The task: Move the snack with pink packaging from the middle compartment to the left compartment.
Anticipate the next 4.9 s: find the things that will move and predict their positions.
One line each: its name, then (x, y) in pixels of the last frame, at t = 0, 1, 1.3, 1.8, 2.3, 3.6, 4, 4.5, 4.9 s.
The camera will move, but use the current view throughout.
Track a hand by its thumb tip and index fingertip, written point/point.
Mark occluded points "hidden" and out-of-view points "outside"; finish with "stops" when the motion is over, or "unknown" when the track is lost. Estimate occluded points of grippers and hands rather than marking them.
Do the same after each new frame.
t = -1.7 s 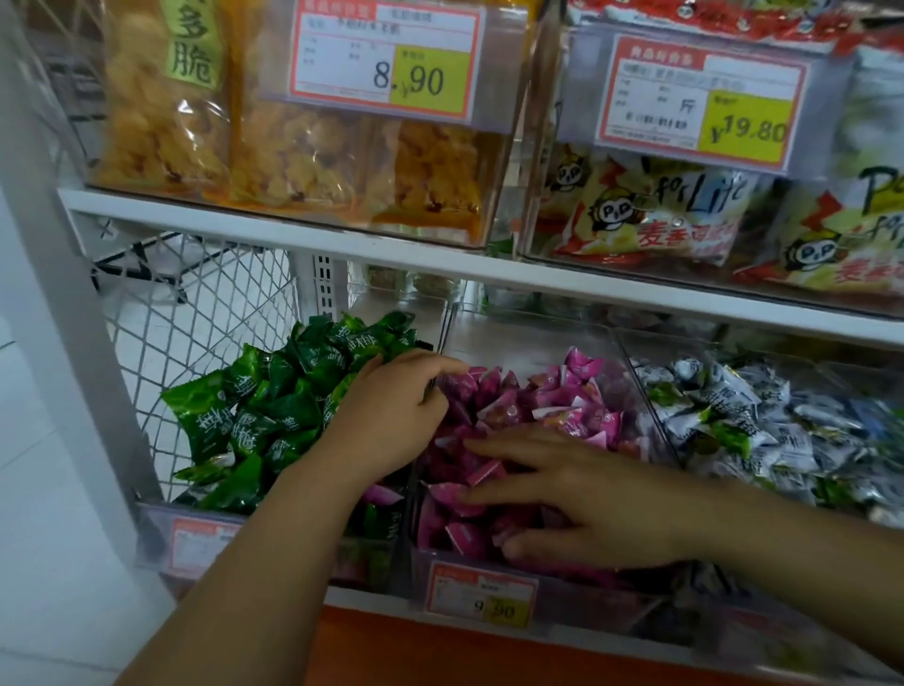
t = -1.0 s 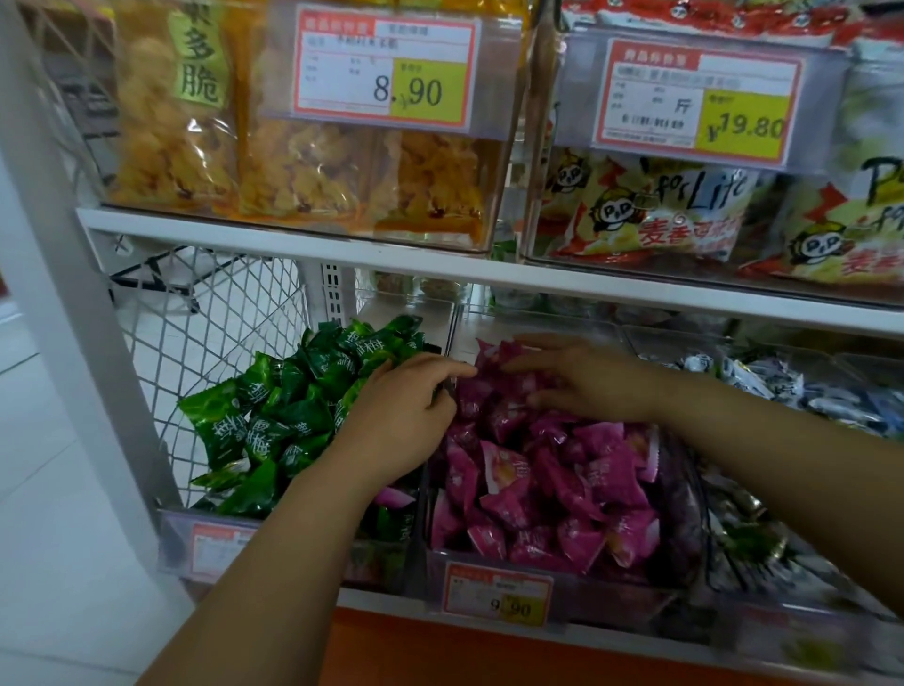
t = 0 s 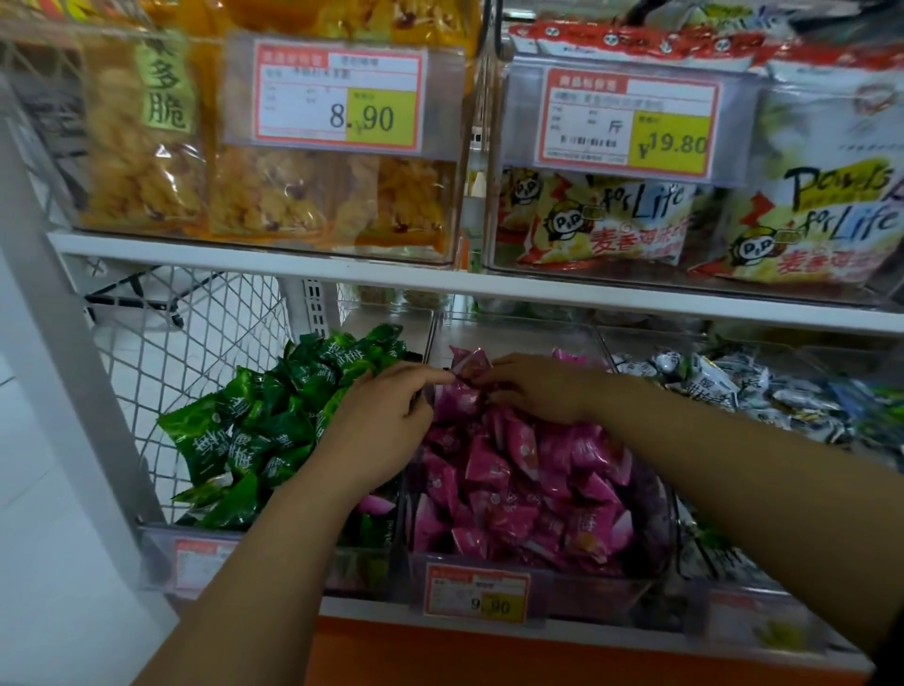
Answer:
pink wrapped snack: (374, 505) (374, 505) (374, 505) (374, 505) (374, 505) (374, 505) (374, 505) (374, 505) (359, 471)
left hand: (427, 395)/(459, 371) (386, 378)/(420, 346) (241, 402)/(277, 367) (203, 409)/(237, 372) (202, 426)/(240, 389) (314, 456)/(338, 428) (393, 463)/(401, 431) (297, 423)/(312, 401) (376, 471)/(381, 452)
right hand: (487, 398)/(469, 378) (529, 478)/(489, 418) (367, 471)/(322, 422) (283, 442)/(256, 398) (269, 400)/(244, 341) (384, 438)/(373, 413) (390, 466)/(374, 433) stops

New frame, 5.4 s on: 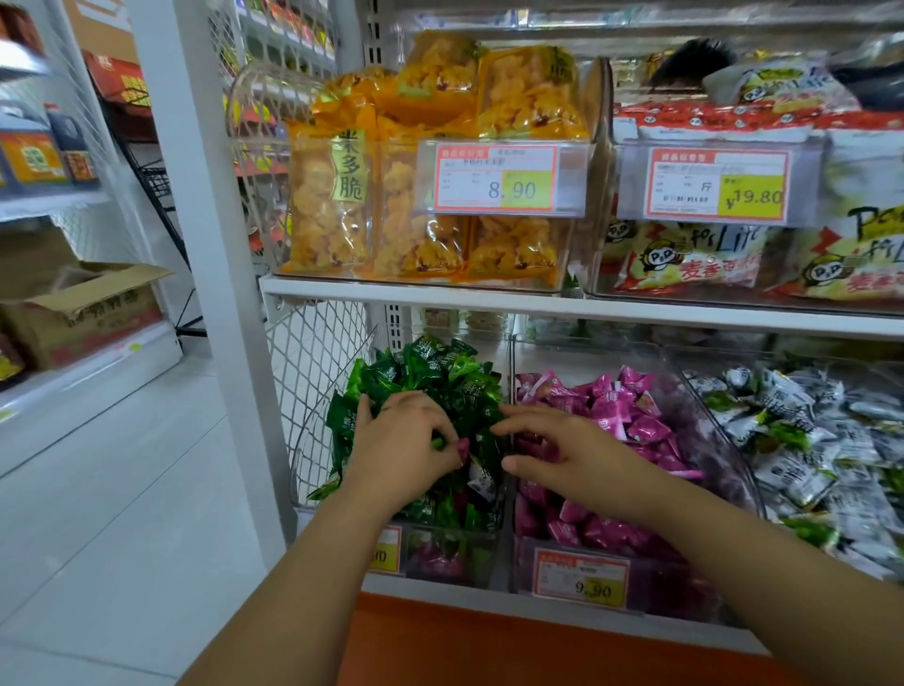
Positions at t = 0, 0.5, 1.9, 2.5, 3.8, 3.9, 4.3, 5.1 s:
pink wrapped snack: (460, 448) (522, 396) hidden hidden hidden hidden hidden hidden
white and green wrapped snack: (482, 481) (482, 481) (580, 426) hidden hidden hidden hidden hidden
left hand: (467, 441)/(460, 443) (487, 398)/(500, 393) (547, 410)/(557, 406) (536, 444)/(543, 424) (288, 441)/(313, 424) stops
right hand: (499, 457)/(480, 422) (523, 414)/(528, 383) (572, 446)/(574, 402) (747, 469)/(718, 442) (383, 512)/(324, 495) (372, 496)/(327, 477) (406, 419)/(384, 383) (375, 482)/(341, 427)

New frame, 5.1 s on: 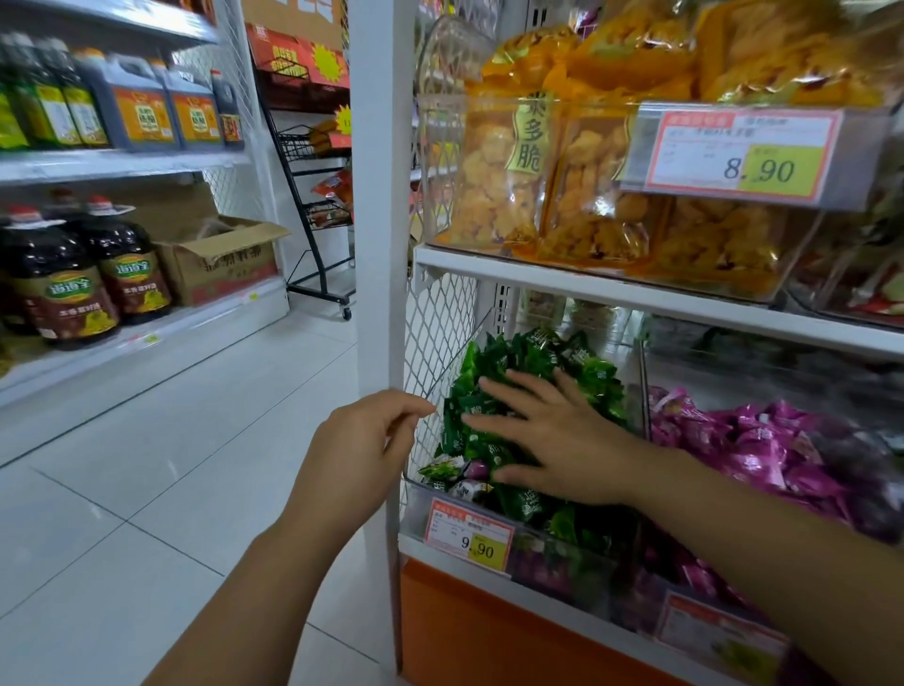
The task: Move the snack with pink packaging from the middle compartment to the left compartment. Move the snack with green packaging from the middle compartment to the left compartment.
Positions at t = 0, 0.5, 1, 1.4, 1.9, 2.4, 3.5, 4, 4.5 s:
white and green wrapped snack: (469, 489) (469, 489) (448, 475) (511, 439) outside hidden hidden hidden hidden
left hand: (413, 418)/(436, 409) (413, 417)/(437, 409) (415, 417)/(437, 408) (442, 414)/(467, 402) (680, 471)/(693, 445) (683, 476)/(690, 455) (409, 422)/(429, 412) stops
right hand: (488, 474)/(459, 409) (499, 463)/(460, 418) (447, 483)/(426, 450) (511, 458)/(496, 417) outside outside (474, 471)/(456, 449) (509, 426)/(477, 412) (474, 470)/(488, 445)

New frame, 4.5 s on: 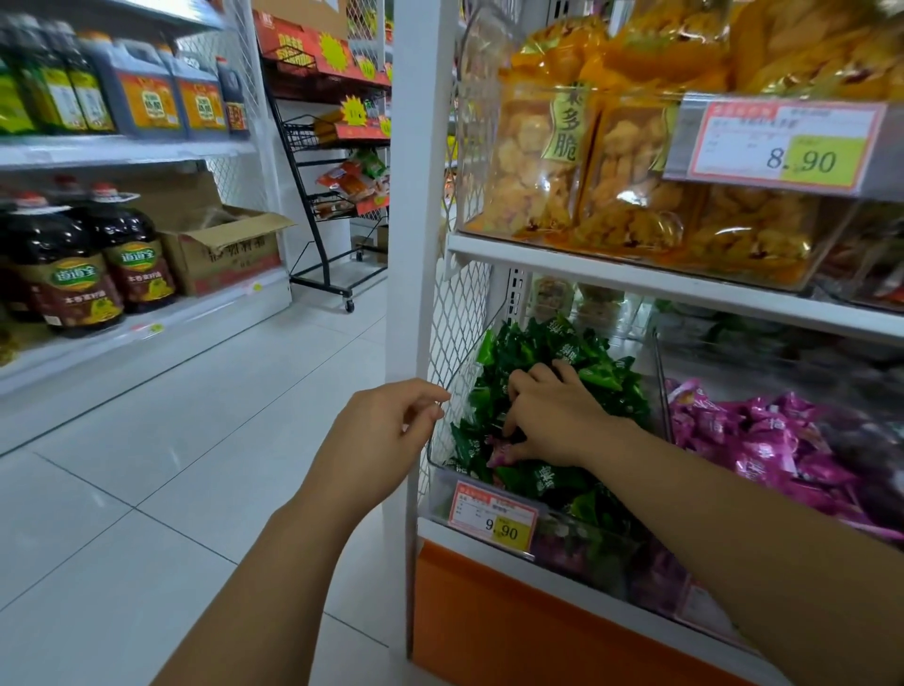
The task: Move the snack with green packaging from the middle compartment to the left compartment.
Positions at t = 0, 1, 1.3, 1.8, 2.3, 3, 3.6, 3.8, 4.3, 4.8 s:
white and green wrapped snack: hidden hidden hidden hidden hidden hidden (552, 496) (561, 463) outside hidden
left hand: (438, 404)/(455, 394) (450, 401)/(463, 390) (449, 398)/(461, 390) (448, 407)/(467, 400) (448, 408)/(468, 404) (448, 409)/(468, 406) (450, 409)/(468, 404) (452, 403)/(469, 393) (706, 454)/(715, 438) (665, 453)/(687, 443)
right hand: (494, 456)/(505, 432) (755, 462)/(748, 448) (713, 459)/(689, 424) (525, 472)/(491, 456) (537, 429)/(514, 415) (511, 518)/(512, 490) (541, 522)/(510, 482) (551, 482)/(522, 443) outside/(898, 473) outside

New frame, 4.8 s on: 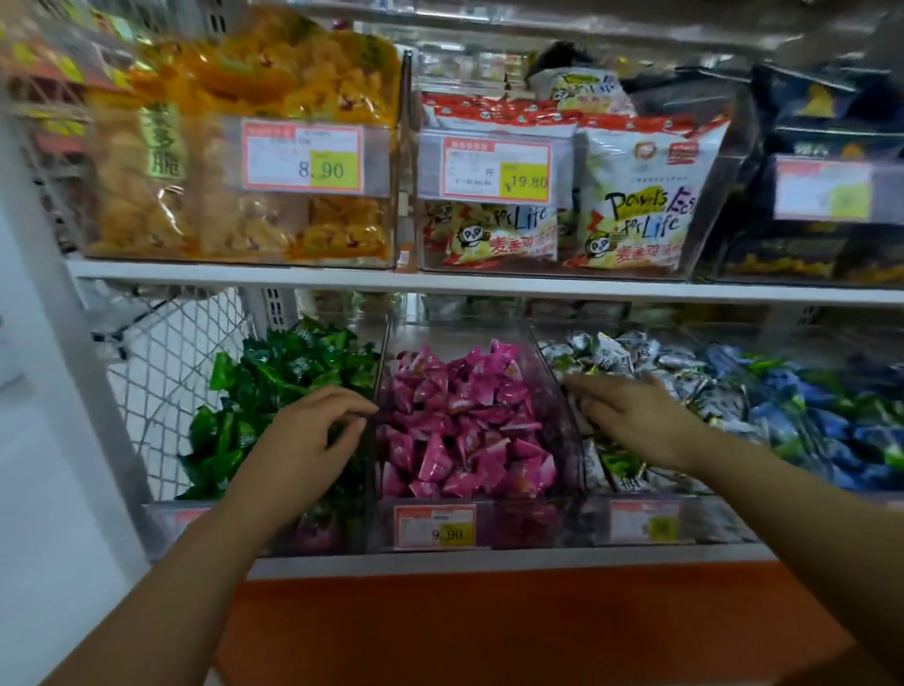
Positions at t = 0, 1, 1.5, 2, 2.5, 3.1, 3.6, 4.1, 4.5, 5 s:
small bunch of pink wrapped snacks: (318, 536) (318, 536) (318, 536) (318, 536) (318, 536) (318, 536) (330, 525) (309, 480) (315, 403) (443, 377)
left hand: (363, 418)/(382, 405) (311, 472)/(336, 467) (318, 508)/(337, 469) (319, 568)/(340, 490) (324, 559)/(339, 484) (330, 557)/(342, 493) (330, 561)/(342, 494) (325, 494)/(333, 477) (335, 401)/(338, 396) (458, 376)/(463, 350)
right hand: (581, 393)/(562, 369) (395, 477)/(340, 463) (391, 494)/(333, 470) (383, 502)/(331, 481) (388, 507)/(330, 481) (387, 512)/(331, 484) (386, 513)/(333, 484) (386, 509)/(333, 482) (438, 477)/(414, 469) (512, 467)/(490, 454)

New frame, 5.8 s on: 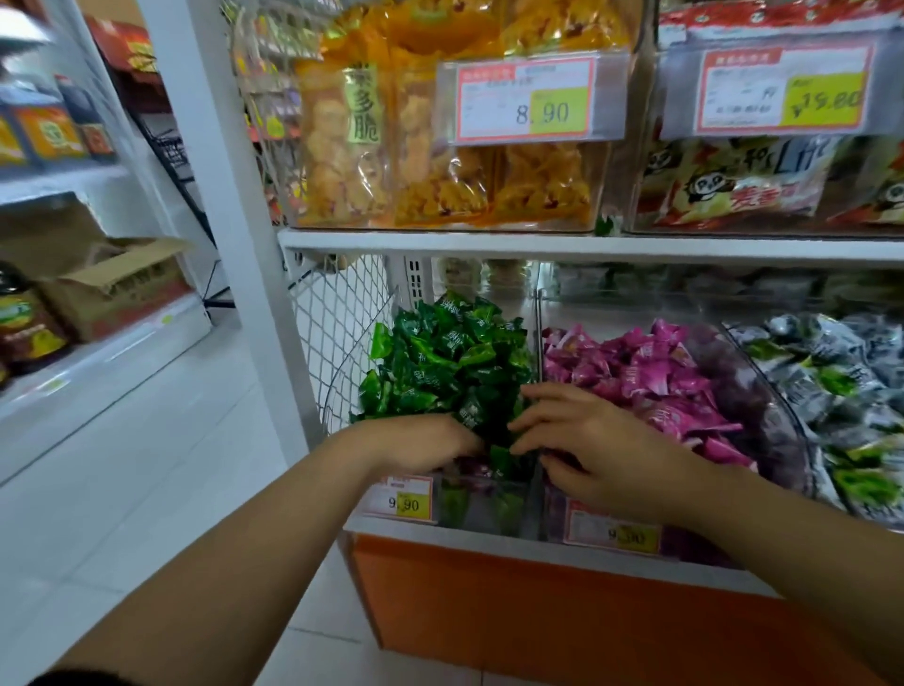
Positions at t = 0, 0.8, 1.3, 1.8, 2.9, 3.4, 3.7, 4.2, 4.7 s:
pink wrapped snack: (477, 471) (482, 490) (485, 502) (499, 437) hidden hidden hidden hidden hidden
left hand: (478, 459)/(476, 479) (496, 533)/(487, 457) (498, 523)/(487, 471) (503, 444)/(512, 421) (357, 414)/(378, 397) (328, 422)/(355, 406) (326, 420)/(352, 407) stops
right hand: (535, 451)/(497, 447) (538, 466)/(508, 463) (539, 465)/(505, 462) (520, 471)/(494, 407) (552, 409)/(523, 383) (406, 447)/(367, 461) (395, 467)/(356, 447) (425, 389)/(412, 378) (400, 410)/(381, 404)

